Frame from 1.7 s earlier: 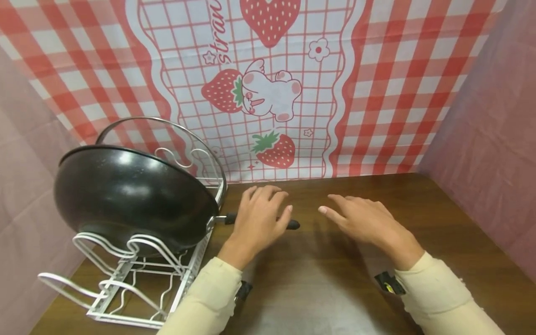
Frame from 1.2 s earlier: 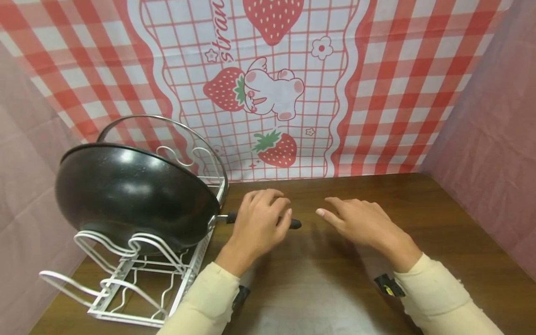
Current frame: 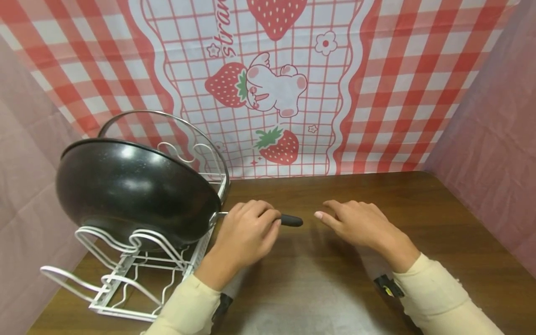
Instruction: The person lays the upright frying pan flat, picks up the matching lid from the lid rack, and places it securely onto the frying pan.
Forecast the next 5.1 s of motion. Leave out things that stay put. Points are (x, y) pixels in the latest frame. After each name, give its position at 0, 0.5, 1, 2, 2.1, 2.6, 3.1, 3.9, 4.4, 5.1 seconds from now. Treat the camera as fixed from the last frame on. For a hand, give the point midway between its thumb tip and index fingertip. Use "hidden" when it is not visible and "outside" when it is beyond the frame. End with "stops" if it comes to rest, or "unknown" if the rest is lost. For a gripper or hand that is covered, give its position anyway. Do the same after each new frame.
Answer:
left hand: (283, 217) (279, 223) (278, 227) (264, 244) (262, 247) (249, 246) (237, 245) (232, 255) (226, 259) (217, 262)
right hand: (324, 209) (323, 211) (323, 212) (321, 214) (320, 215) stops

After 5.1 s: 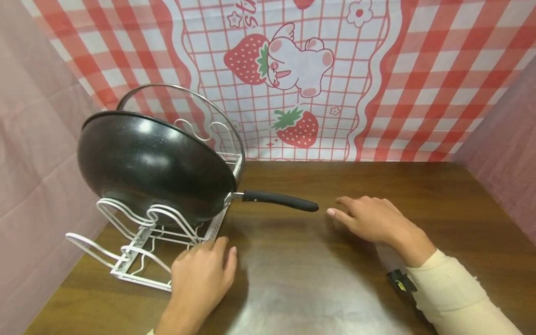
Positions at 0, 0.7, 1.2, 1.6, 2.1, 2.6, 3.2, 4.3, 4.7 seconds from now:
left hand: (233, 246) (226, 238) (222, 251) (207, 266) (173, 283) (166, 272) (189, 258) (209, 265) (209, 267)

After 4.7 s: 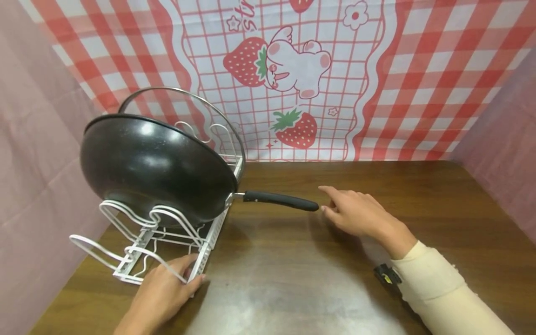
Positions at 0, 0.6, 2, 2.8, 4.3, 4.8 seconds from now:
left hand: (211, 267) (210, 265) (207, 258) (206, 257) (202, 264) (203, 262)
right hand: (325, 198) (313, 188) (281, 198) (270, 200) (272, 204) (274, 205)

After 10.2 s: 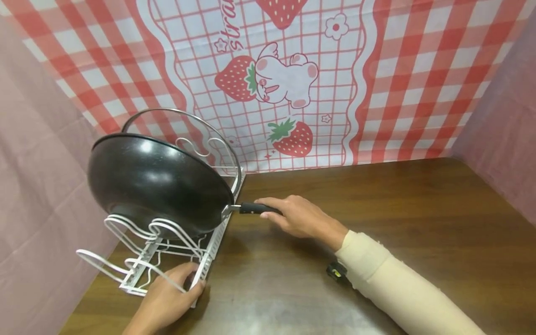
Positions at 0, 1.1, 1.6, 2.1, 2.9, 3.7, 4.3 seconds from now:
right hand: (264, 209) (272, 209) (277, 207) (277, 206) (279, 205) (282, 205) (285, 206)

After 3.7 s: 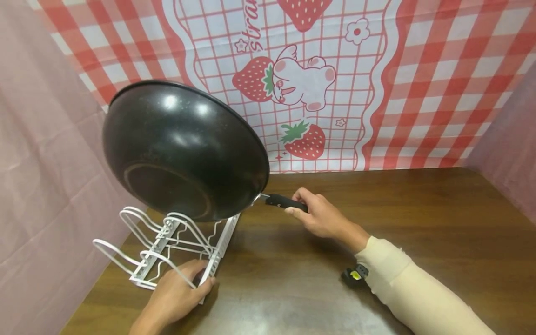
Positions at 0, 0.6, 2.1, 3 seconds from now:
right hand: (295, 207) (298, 208) (308, 215) (327, 217)

